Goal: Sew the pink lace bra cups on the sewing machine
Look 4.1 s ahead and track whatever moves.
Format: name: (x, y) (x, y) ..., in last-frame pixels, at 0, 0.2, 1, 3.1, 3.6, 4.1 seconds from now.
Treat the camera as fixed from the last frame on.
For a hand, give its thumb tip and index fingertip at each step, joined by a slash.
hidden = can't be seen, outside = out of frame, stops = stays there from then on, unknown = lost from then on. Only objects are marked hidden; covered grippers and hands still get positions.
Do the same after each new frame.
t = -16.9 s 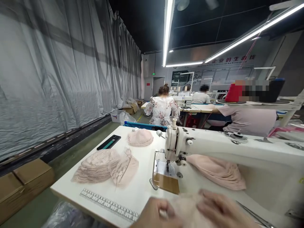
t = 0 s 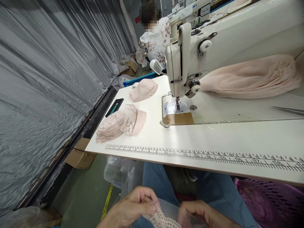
pink lace bra cup with sheer mesh: (164, 219) (164, 220) outside (172, 226) stops
left hand: (156, 210)/(156, 208) (158, 214)/(160, 209) outside/(166, 222) outside/(172, 227) outside/(174, 226) (170, 227)/(171, 226)

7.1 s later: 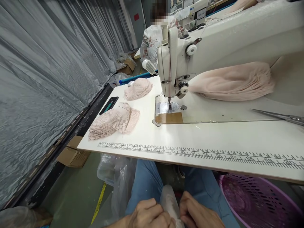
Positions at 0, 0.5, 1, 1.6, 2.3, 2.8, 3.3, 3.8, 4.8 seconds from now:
pink lace bra cup with sheer mesh: (170, 208) (170, 214) (163, 219) (164, 216) (162, 213) (170, 218) (167, 219) (167, 216) (164, 217)
left hand: (166, 211)/outside (169, 205)/(171, 207) (170, 207)/(163, 213) (166, 204)/(165, 213) (154, 194)/(153, 204) (158, 220)/(160, 213) (163, 218)/(163, 212) outside/(163, 220) (159, 224)/(154, 219)

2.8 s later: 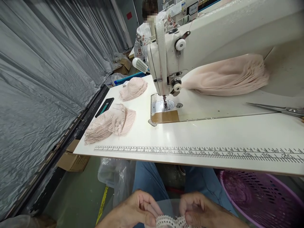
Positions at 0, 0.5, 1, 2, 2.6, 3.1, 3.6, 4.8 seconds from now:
pink lace bra cup with sheer mesh: (170, 220) (167, 222) (167, 218) (164, 220) (164, 219) (163, 217) (165, 219) (163, 217)
left hand: (157, 225)/(159, 216) (162, 222)/(163, 214) outside/(163, 222) outside/(154, 223) outside/(153, 224) outside/(156, 224) outside/(157, 225) (164, 225)/(154, 223)
right hand: (185, 217)/(184, 223) outside/(178, 223) (177, 220)/(182, 221) (175, 227)/(180, 226) outside/(174, 219) (176, 227)/(178, 218) (169, 212)/(179, 221) outside/(178, 225)

